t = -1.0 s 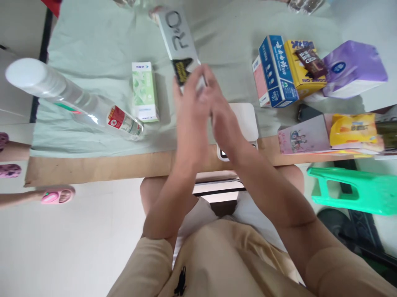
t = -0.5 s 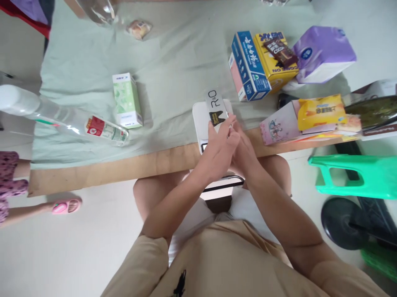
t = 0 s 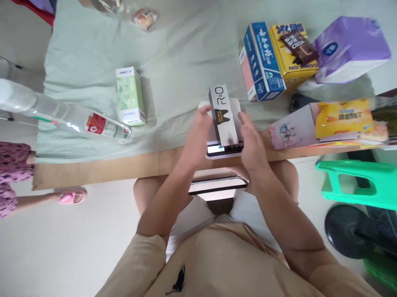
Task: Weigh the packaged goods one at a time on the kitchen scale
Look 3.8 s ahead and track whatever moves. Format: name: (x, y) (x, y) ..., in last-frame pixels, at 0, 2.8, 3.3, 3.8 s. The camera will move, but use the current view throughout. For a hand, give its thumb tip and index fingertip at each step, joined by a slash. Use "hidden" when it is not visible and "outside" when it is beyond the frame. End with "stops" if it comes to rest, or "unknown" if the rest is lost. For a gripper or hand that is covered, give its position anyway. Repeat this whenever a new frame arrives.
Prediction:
white and black R&O box: (223, 115) (293, 43) (285, 55) (278, 42)
left hand: (204, 114)/(211, 111) outside (278, 19)/(297, 26) (189, 93)/(196, 108)
right hand: (246, 124)/(240, 113) outside/(302, 8) (307, 15)/(282, 46) (291, 47)/(284, 55)

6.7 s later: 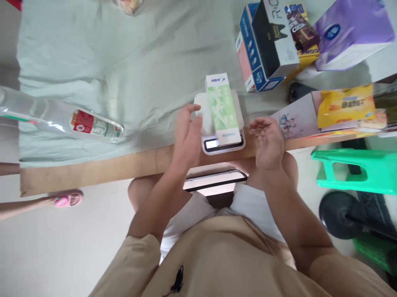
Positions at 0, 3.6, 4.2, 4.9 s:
clear plastic bottle with green and red label: (56, 116) (43, 112) (97, 72) (245, 63)
left hand: (193, 115)/(200, 119) (25, 134)/(47, 124) (77, 109)/(67, 87) (205, 82)/(242, 64)
right hand: (262, 128)/(252, 123) (87, 132)/(95, 115) (112, 115)/(136, 85) unknown

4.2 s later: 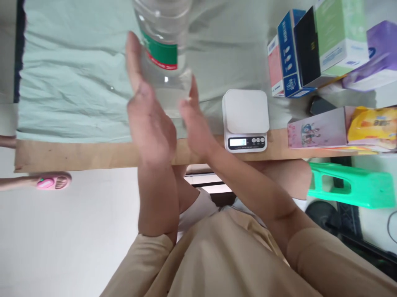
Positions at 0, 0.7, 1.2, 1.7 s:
clear plastic bottle with green and red label: (164, 41) (310, 64) (293, 67) (293, 67)
left hand: (141, 77)/(157, 48) (268, 75)/(313, 64) (241, 80)/(238, 80) (226, 123)/(201, 135)

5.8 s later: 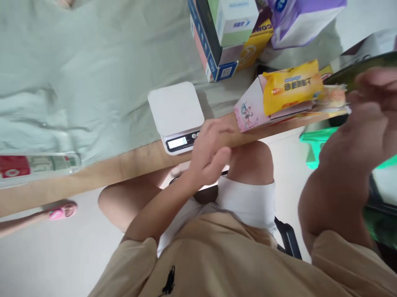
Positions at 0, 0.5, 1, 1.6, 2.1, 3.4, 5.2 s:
yellow soap packet: (293, 87) (297, 86) (339, 83) (173, 108) (177, 110) (174, 111) (92, 155)
left hand: (232, 151)/(237, 135) (308, 118)/(292, 95) (339, 130)/(328, 81) (160, 115)/(176, 114) (122, 135)/(114, 162) (159, 117)/(162, 116) (177, 156)/(179, 138)
right hand: (345, 120)/(363, 80) (320, 100)/(308, 71) (382, 112)/(370, 61) (176, 115)/(174, 107) (225, 115)/(216, 120) (187, 126)/(183, 106) (290, 151)/(288, 144)

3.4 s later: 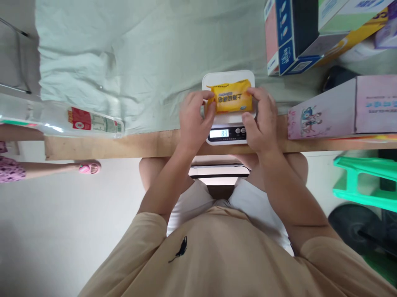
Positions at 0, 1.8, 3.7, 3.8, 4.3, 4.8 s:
yellow soap packet: (230, 97) (142, 124) stops
pink glass-cup box: (347, 109) (347, 109) hidden (251, 57) stops
left hand: (218, 100)/(216, 100) (231, 145)/(234, 126) unknown
right hand: (241, 116)/(242, 93) (358, 172)/(360, 163) unknown

